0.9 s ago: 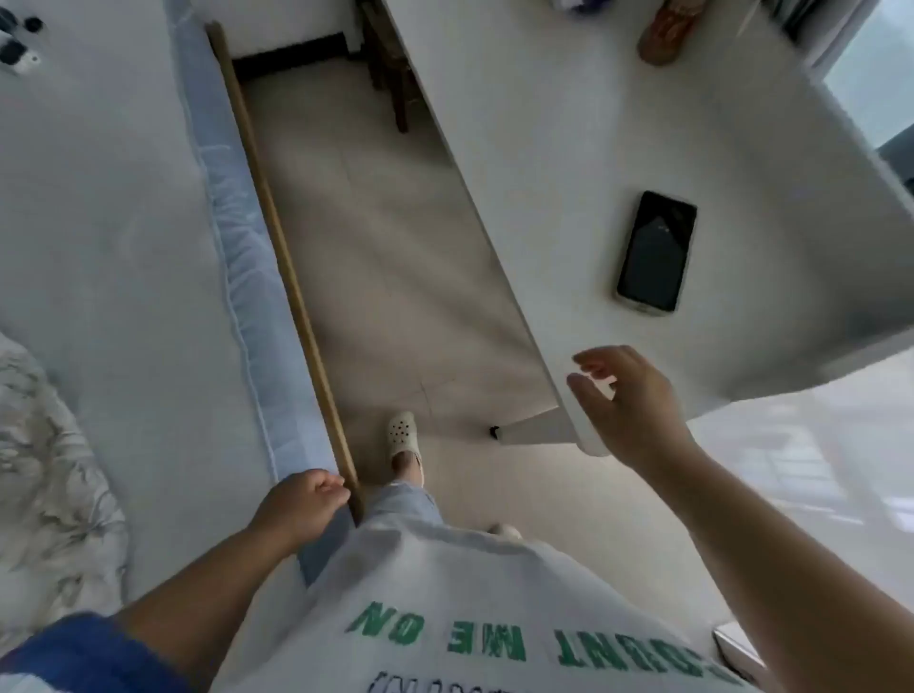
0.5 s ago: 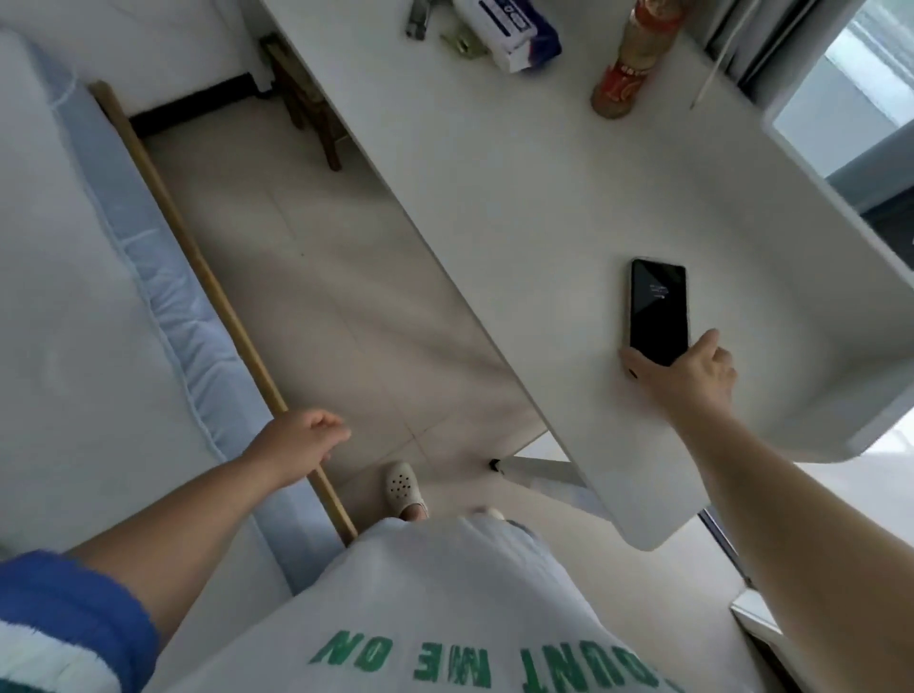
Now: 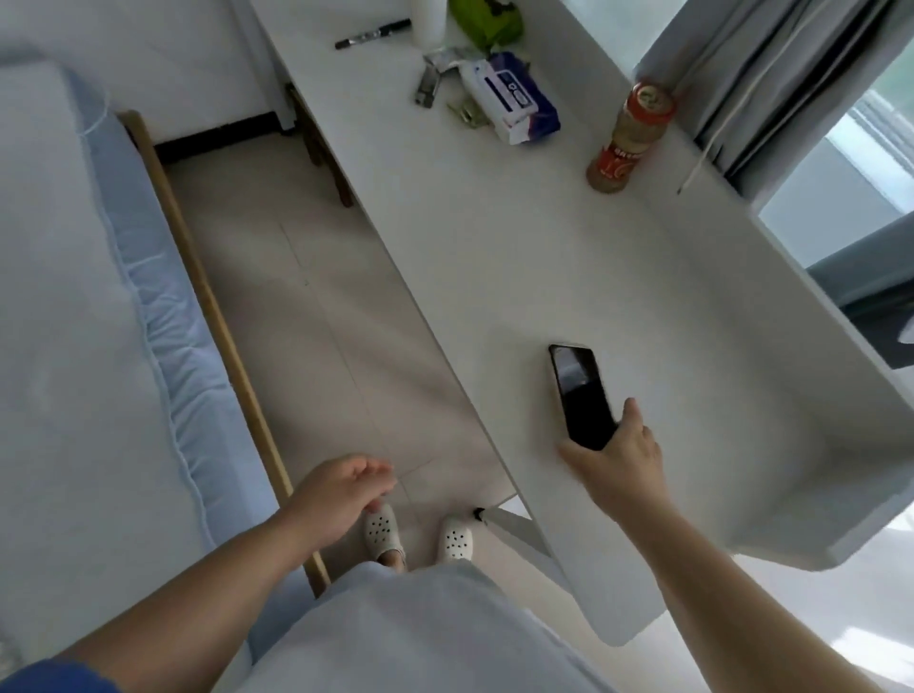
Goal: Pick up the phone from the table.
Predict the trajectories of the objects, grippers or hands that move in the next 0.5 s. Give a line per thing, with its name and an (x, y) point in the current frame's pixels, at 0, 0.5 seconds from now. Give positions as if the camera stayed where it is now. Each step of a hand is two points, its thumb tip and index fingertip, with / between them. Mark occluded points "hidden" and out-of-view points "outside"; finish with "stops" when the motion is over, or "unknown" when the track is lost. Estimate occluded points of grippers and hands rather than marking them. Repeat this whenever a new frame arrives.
black smartphone in clear case: (584, 400) (249, 428)
left hand: (396, 469)/(400, 471) (287, 402)/(329, 412)
right hand: (564, 443)/(626, 395) (273, 480)/(318, 392)

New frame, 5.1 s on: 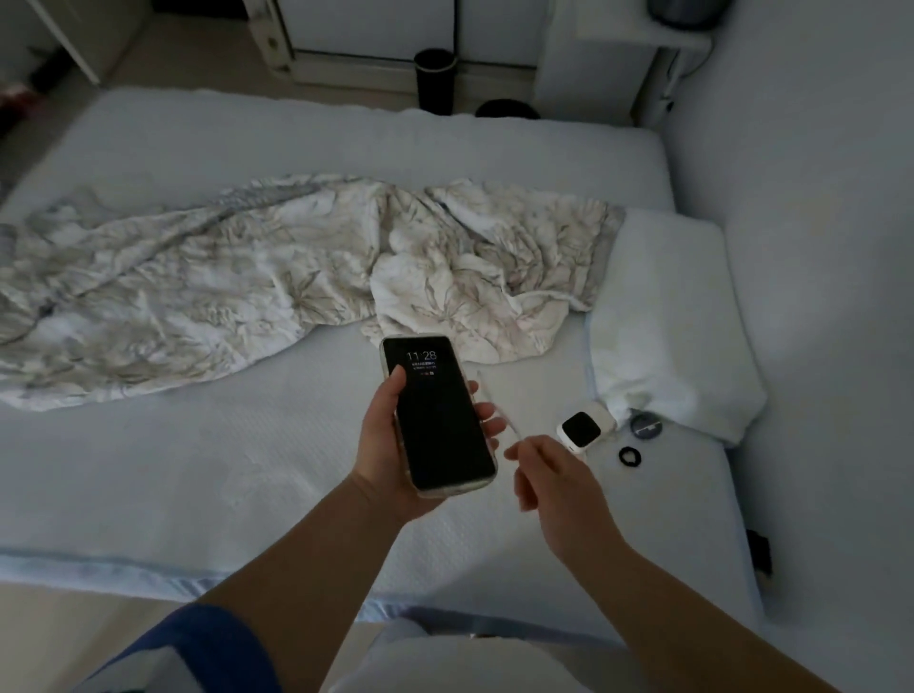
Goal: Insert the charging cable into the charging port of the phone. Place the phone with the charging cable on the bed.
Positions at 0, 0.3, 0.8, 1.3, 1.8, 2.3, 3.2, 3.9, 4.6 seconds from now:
black smartphone in clear case: (438, 414) (447, 423) (431, 436) (446, 411) (455, 425) (461, 450) (556, 616) (567, 652) (676, 596)
white charging cable: (514, 436) (511, 515) (551, 531) (560, 594) (556, 592) (557, 614) outside outside outside
left hand: (411, 369)/(480, 387) (416, 374)/(495, 391) (390, 390)/(474, 409) (390, 373)/(469, 378) (399, 403)/(474, 391) (407, 428)/(483, 420) (547, 573)/(554, 605) (540, 617)/(564, 630) (660, 575)/(677, 584)
right hand: (521, 443)/(502, 463) (503, 459)/(488, 475) (544, 447)/(525, 460) (513, 484)/(518, 522) (518, 495)/(510, 517) (514, 510)/(501, 507) (585, 638)/(575, 636) outside/(573, 671) (688, 627)/(683, 605)

